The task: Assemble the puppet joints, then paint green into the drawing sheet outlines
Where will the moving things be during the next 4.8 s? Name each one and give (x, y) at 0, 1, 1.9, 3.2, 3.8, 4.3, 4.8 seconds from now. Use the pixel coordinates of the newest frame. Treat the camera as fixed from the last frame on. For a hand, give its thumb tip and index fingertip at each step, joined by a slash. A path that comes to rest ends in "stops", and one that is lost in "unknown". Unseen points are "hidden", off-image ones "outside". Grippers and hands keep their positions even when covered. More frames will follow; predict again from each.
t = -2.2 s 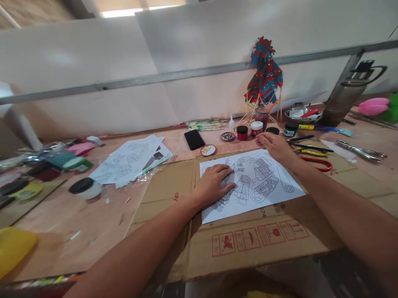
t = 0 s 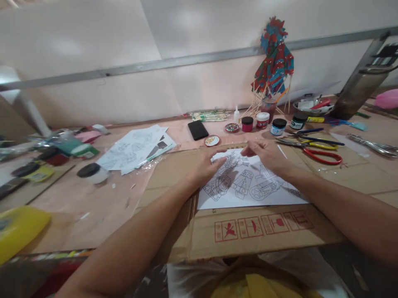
white line-drawing sheet: (248, 178) (253, 179) (250, 178) (250, 178) (243, 175) (238, 173) (238, 179)
left hand: (226, 158)/(229, 152) (240, 178)/(236, 159) (238, 178)/(233, 159) (234, 175)/(233, 159) (240, 184)/(240, 162) (232, 196)/(242, 171) (241, 188)/(239, 166)
right hand: (245, 144)/(243, 157) (246, 160)/(241, 150) (248, 157)/(245, 148) (297, 145)/(297, 136) (299, 145)/(296, 137) (306, 144)/(297, 140) (302, 118)/(308, 111)

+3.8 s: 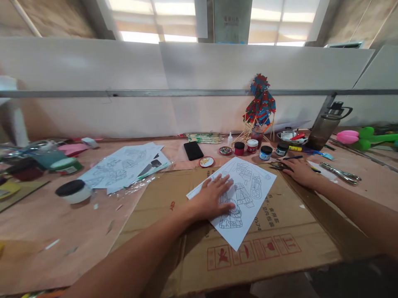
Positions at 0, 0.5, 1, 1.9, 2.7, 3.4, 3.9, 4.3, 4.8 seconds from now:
white line-drawing sheet: (235, 197) (230, 195) (230, 201) (228, 207) (227, 211) stops
green paint jar: (282, 150) (282, 150) (282, 150) (285, 147) (220, 181) (224, 181) (225, 182) stops
black jar lid: (283, 145) (283, 145) (283, 145) (288, 142) (227, 174) (230, 177) (231, 177) (231, 179) (234, 181)
left hand: (232, 206)/(232, 184) (225, 219)/(234, 193) (233, 210)/(232, 188) (226, 193)/(220, 190) (228, 186)/(222, 172) (230, 187)/(229, 173) (232, 191)/(228, 176) (230, 191)/(228, 179) (232, 193)/(232, 175)
right hand: (283, 169)/(280, 162) (289, 168)/(281, 164) (284, 146)/(288, 140) (283, 145)/(288, 140) (220, 179)/(219, 167) (234, 183)/(220, 170) (230, 186)/(223, 173) (231, 185)/(225, 161) (239, 188)/(223, 178)

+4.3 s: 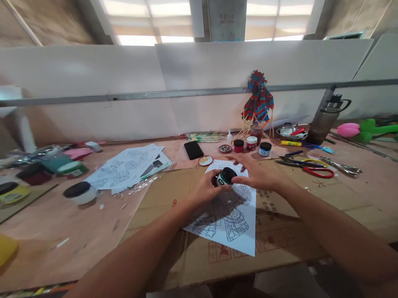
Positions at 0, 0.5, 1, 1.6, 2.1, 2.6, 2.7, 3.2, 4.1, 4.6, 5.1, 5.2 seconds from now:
green paint jar: (224, 179) (225, 181) (226, 178) (224, 176) (221, 173) (220, 175) (221, 176) (220, 178) (214, 169) stops
black jar lid: (229, 175) (232, 177) (255, 152) (260, 161) stops
left hand: (230, 187)/(228, 176) (231, 189)/(232, 172) (227, 188)/(228, 176) (226, 186)/(223, 171) (226, 182)/(219, 166) (230, 183)/(221, 169) (230, 184)/(220, 170) (230, 188)/(219, 172) (221, 177)/(217, 166) stops
right hand: (230, 182)/(223, 158) (238, 184)/(222, 175) (254, 160)/(251, 148) (258, 164)/(257, 156) (234, 170)/(231, 169) (229, 177)/(224, 174) (228, 177)/(224, 175) (229, 178)/(224, 174) (226, 180)/(222, 173) (229, 177)/(228, 174) (230, 172)/(234, 174) (231, 171)/(236, 174)

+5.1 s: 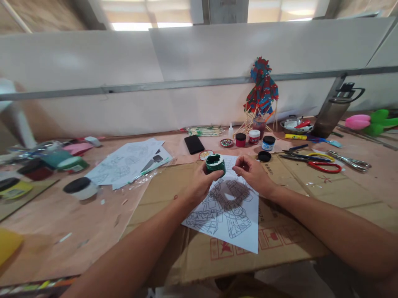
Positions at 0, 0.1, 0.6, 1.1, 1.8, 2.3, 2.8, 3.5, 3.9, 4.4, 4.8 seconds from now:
green paint jar: (215, 165) (215, 165) (220, 171) (224, 180) (225, 184) (225, 184) (225, 184) (225, 181) stops
left hand: (225, 172)/(220, 162) (224, 172)/(220, 164) (230, 179)/(225, 170) (233, 193)/(228, 176) (229, 175)/(224, 182) (224, 173)/(222, 183) (218, 167)/(219, 178) (227, 180)/(220, 169) (228, 189)/(224, 173) (231, 188)/(226, 177) (232, 189)/(227, 177)
right hand: (233, 167)/(236, 169) (233, 166)/(238, 169) (235, 167)/(237, 169) (236, 167)/(236, 168) (230, 176)/(225, 178) (231, 179)/(221, 176) (228, 193)/(214, 172) (234, 168)/(231, 162) (235, 168)/(235, 170) (231, 165)/(229, 168) (223, 170)/(223, 172)

